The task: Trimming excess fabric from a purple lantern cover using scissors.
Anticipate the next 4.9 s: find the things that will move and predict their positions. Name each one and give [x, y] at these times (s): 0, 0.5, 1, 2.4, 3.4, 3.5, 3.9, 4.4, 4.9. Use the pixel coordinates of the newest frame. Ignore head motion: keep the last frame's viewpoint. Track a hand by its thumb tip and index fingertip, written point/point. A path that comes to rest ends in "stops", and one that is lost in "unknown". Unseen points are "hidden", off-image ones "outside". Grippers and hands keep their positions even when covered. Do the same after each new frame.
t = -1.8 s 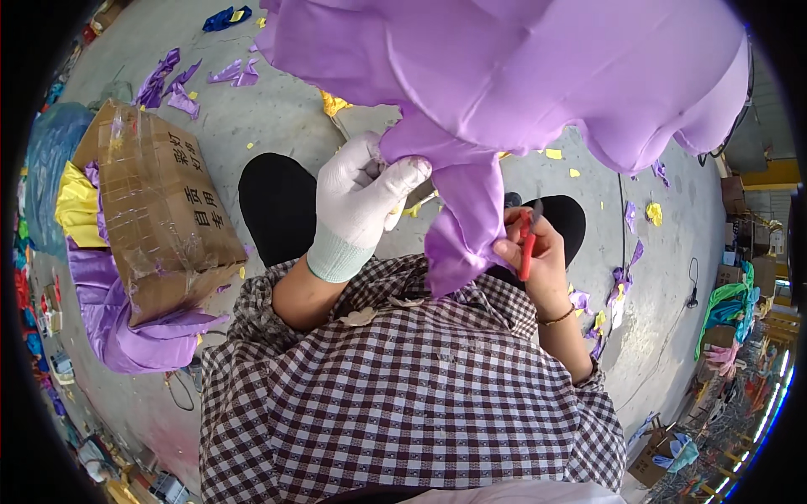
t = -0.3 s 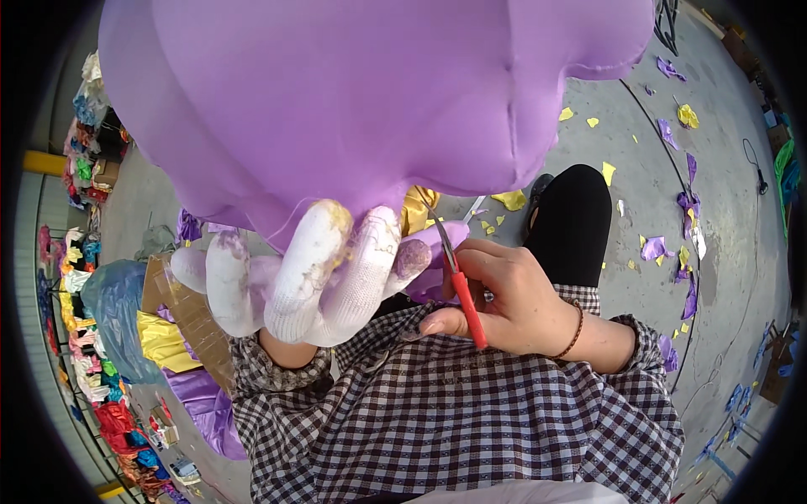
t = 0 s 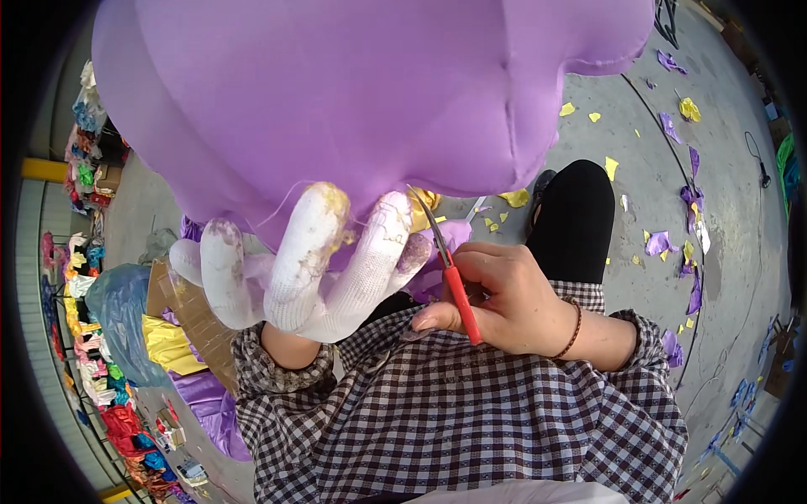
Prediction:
red-handled scissors: [449, 267] [452, 263] [482, 269] [536, 262] [541, 166] [541, 166] [539, 166] [552, 193] [569, 205]
purple fabric-covered lantern: [359, 94] [357, 93] [363, 63] [414, 38] [399, 12] [397, 13] [397, 10] outside outside
left hand: [426, 232]/[392, 194] [416, 247]/[380, 196] [363, 167]/outside [494, 151]/outside [496, 123]/outside [501, 120]/outside [492, 117]/outside unknown
right hand: [420, 334]/[465, 295] [424, 329]/[465, 288] [454, 324]/[481, 285] [511, 296]/[523, 276] [526, 234]/[567, 192] [527, 233]/[568, 194] [526, 221]/[570, 194] [542, 225]/[555, 224] [561, 237]/[563, 241]

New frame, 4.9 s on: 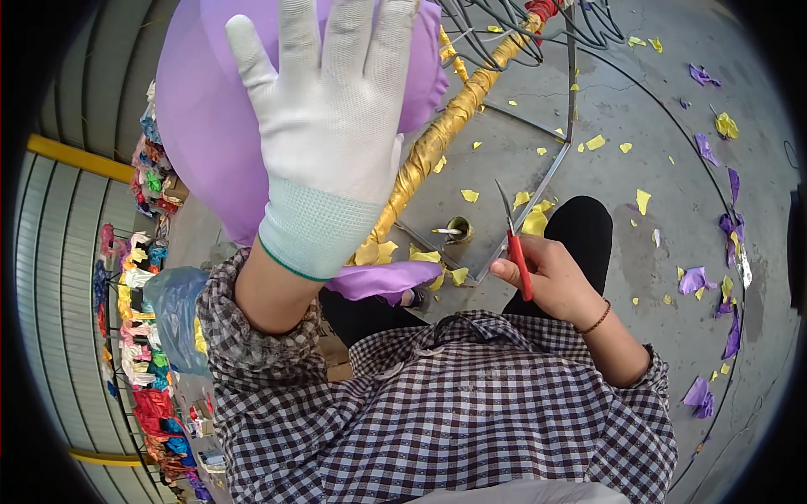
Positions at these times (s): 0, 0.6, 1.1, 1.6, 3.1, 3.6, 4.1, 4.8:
red-handled scissors: [513, 241] [501, 273] [512, 322] [500, 317] [508, 307] [526, 336] [566, 261] [467, 325]
purple fabric-covered lantern: [277, 94] [290, 86] [288, 111] [288, 111] [313, 138] [326, 141] [332, 143] [312, 182]
left hand: [483, 139]/outside [446, 140]/[472, 71] [486, 264]/[510, 217] [444, 280]/[461, 253] [385, 271]/[393, 155] [398, 237]/[428, 71] [464, 290]/[459, 185] [372, 330]/[367, 300]
right hand: [488, 269]/[519, 275] [482, 306]/[508, 304] [487, 336]/[509, 320] [477, 331]/[507, 323] [489, 328]/[507, 327] [493, 323]/[507, 320] [539, 289]/[539, 282] [452, 362]/[462, 318]

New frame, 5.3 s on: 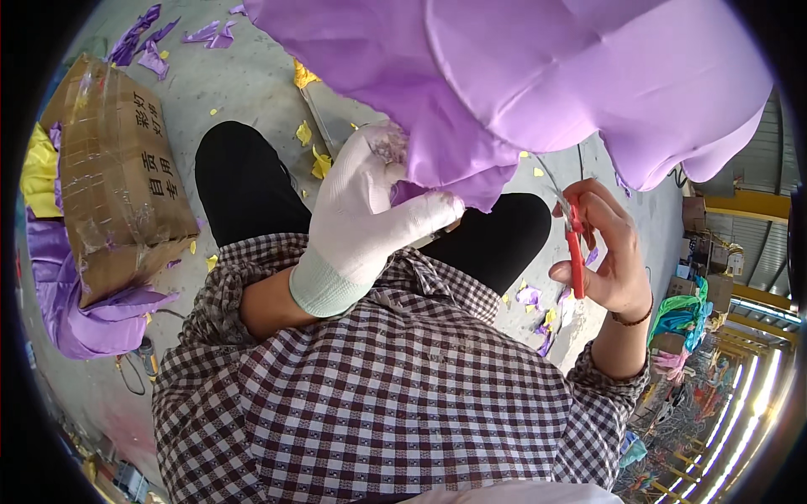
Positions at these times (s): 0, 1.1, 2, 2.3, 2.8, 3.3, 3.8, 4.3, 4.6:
red-handled scissors: [571, 227] [558, 227] [553, 229] [536, 229] [489, 220] [455, 245] [478, 246] [474, 231] [462, 224]
purple fabric-covered lantern: [555, 69] [535, 78] [537, 78] [546, 70] [538, 66] [522, 52] [511, 50] [504, 43] [499, 32]
left hand: [437, 193]/[421, 152] [465, 225]/[436, 146] [453, 229]/[428, 155] [444, 234]/[421, 160] [412, 248]/[379, 165] [429, 153]/[407, 126] [421, 159]/[413, 158] [404, 161]/[410, 169] [396, 172]/[384, 158]
right hand: [541, 277]/[580, 237] [541, 294]/[582, 245] [533, 286]/[588, 255] [501, 288]/[562, 262] [443, 278]/[503, 265] [419, 305]/[475, 280] [426, 311]/[478, 287] [411, 301]/[463, 281] [393, 292]/[446, 278]

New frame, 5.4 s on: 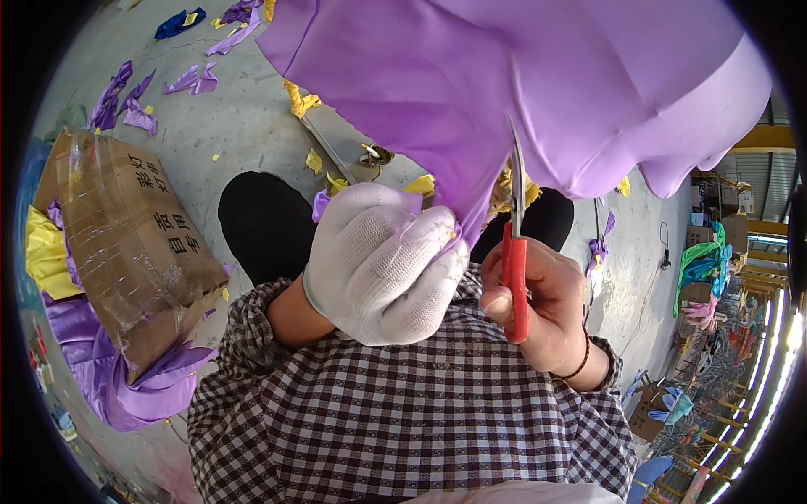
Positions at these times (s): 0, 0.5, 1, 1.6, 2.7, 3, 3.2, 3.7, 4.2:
red-handled scissors: [516, 233] [506, 221] [498, 199] [492, 179] [582, 146] [581, 147] [569, 149] [540, 140] [503, 115]
purple fabric-covered lantern: [561, 78] [558, 78] [557, 73] [557, 66] [569, 22] [563, 17] [565, 20] [562, 23] [560, 16]
left hand: [448, 242]/[456, 250] [439, 242]/[446, 254] [431, 248]/[432, 252] [417, 276]/[418, 263] [427, 271]/[423, 273] [414, 282]/[418, 276] [414, 282]/[418, 272] [401, 278]/[397, 277] [393, 283]/[385, 284]
right hand: [452, 308]/[490, 292] [448, 291]/[483, 286] [440, 271]/[460, 267] [437, 244]/[444, 253] [561, 233]/[633, 238] [560, 236]/[631, 242] [548, 243]/[627, 242] [518, 228]/[589, 253] [465, 202]/[535, 248]

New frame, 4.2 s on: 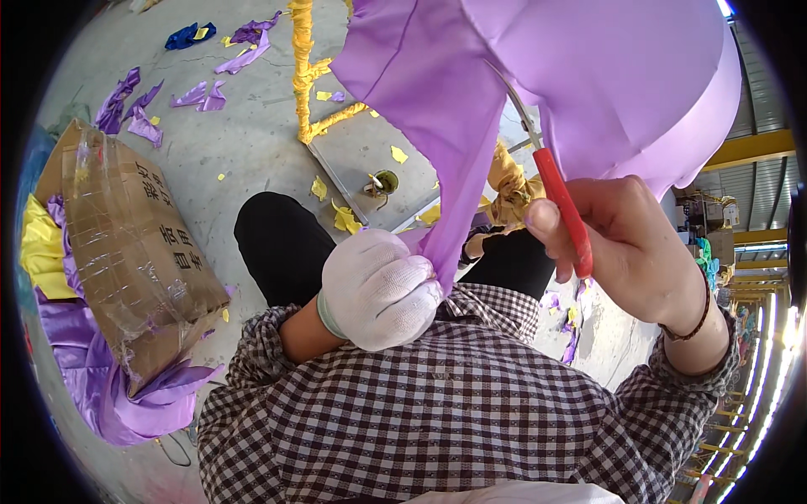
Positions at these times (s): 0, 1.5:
red-handled scissors: [541, 154] [483, 190]
purple fabric-covered lantern: [574, 76] [574, 100]
left hand: [432, 291]/[435, 288] [245, 234]/[248, 213]
right hand: [524, 213]/[558, 251] [455, 229]/[431, 224]

